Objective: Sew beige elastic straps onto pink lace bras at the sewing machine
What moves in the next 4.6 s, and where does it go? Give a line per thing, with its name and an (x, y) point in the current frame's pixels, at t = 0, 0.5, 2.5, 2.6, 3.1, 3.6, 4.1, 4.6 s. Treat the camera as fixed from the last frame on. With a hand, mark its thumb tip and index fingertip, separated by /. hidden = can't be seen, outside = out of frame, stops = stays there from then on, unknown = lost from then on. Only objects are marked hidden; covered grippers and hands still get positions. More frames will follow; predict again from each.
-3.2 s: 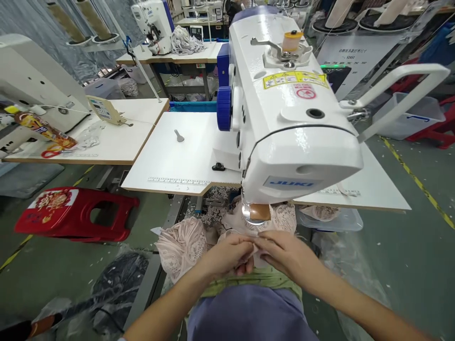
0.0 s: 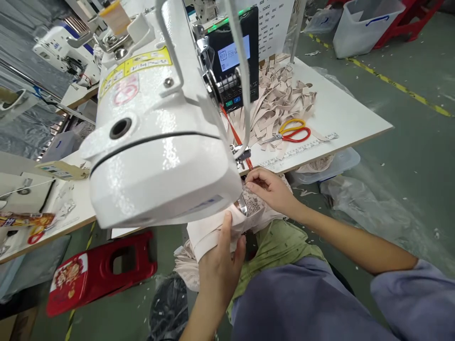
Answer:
pink lace bra: (231, 220) (231, 220) (270, 201) stops
pink lace bra: hidden hidden hidden (210, 248) (235, 279) (309, 250) (280, 240) (286, 245)
left hand: (236, 238)/(226, 211) (240, 233)/(229, 209) (222, 233)/(220, 226) (212, 244)/(210, 240) (230, 260)/(234, 277) (266, 221)/(267, 222) (263, 227)/(267, 233) (270, 235)/(277, 221)
right hand: (248, 183)/(247, 185) (247, 201)/(249, 203) (327, 176)/(332, 169) (320, 183)/(321, 176) (255, 274)/(253, 261) (276, 208)/(284, 214) (243, 123)/(251, 125) (267, 131)/(272, 146)

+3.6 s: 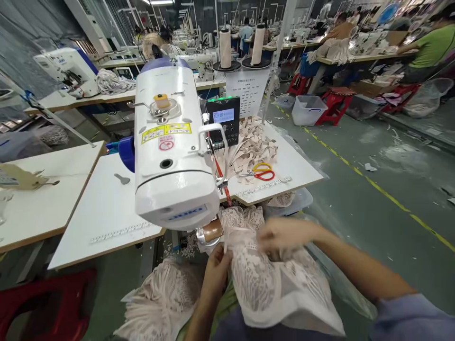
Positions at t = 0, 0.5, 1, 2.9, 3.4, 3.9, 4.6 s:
pink lace bra: (274, 279) (249, 272) (254, 275) (239, 278) (239, 281) (233, 276) (231, 268)
left hand: (237, 249)/(238, 253) (234, 256)/(238, 264) (240, 264)/(247, 250) (215, 243)/(225, 240) (217, 245)/(223, 236) (208, 251)/(216, 243) (200, 248)/(204, 242)
right hand: (247, 236)/(253, 242) (226, 158)/(232, 160) (244, 168)/(247, 180) unknown

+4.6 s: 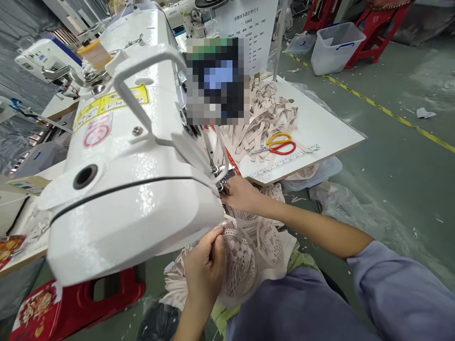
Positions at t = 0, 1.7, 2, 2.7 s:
pink lace bra: (252, 251) (264, 242) (256, 241) (248, 247)
left hand: (217, 236)/(221, 229) (247, 242)/(241, 222) (225, 243)/(214, 228) (207, 229)/(205, 235)

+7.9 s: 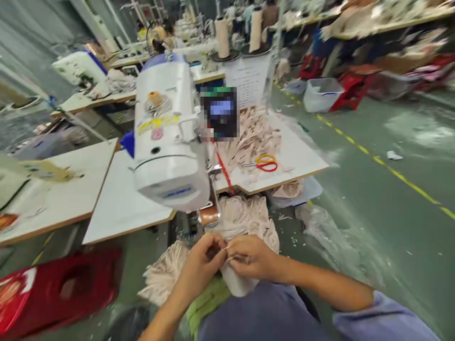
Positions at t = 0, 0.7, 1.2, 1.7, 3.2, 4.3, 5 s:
pink lace bra: (245, 260) (240, 271) (239, 262) (239, 262) (232, 248) (239, 242) (239, 238)
beige elastic strap: (230, 254) (230, 257) (237, 237) (237, 240) (225, 227) hidden hidden
left hand: (222, 260)/(220, 260) (223, 251)/(229, 255) (225, 251)/(229, 249) (223, 247)/(227, 249) (203, 238)/(216, 225) (212, 238)/(215, 223) (209, 239)/(212, 222)
right hand: (228, 265)/(232, 272) (233, 259)/(231, 266) (232, 239)/(233, 245) (231, 246)/(231, 255) (225, 222)/(217, 219) (224, 212)/(211, 209) (224, 212)/(212, 207)

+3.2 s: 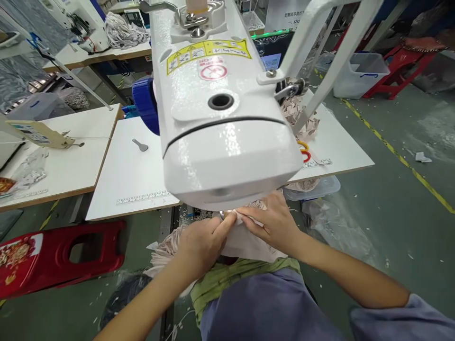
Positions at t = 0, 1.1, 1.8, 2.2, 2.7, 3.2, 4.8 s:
pink lace bra: (250, 242) (258, 236) (258, 232) (256, 232) (253, 227) (240, 270) hidden
beige elastic strap: (243, 219) hidden hidden hidden hidden (209, 234) hidden
left hand: (217, 227)/(232, 214) (226, 228)/(231, 213) (223, 228)/(228, 211) (224, 227)/(228, 210) (223, 221)/(222, 218) (207, 245)/(213, 251) unknown
right hand: (244, 213)/(235, 208) (241, 201)/(228, 197) (243, 202)/(229, 194) (244, 202)/(230, 193) (246, 206)/(242, 199) (219, 254)/(220, 255) (235, 183)/(236, 177)

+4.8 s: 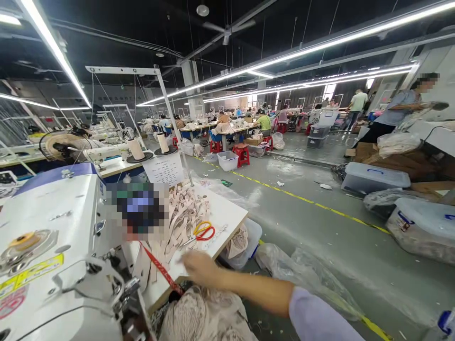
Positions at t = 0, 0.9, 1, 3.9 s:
red and yellow scissors: (200, 234) hidden hidden (199, 243)

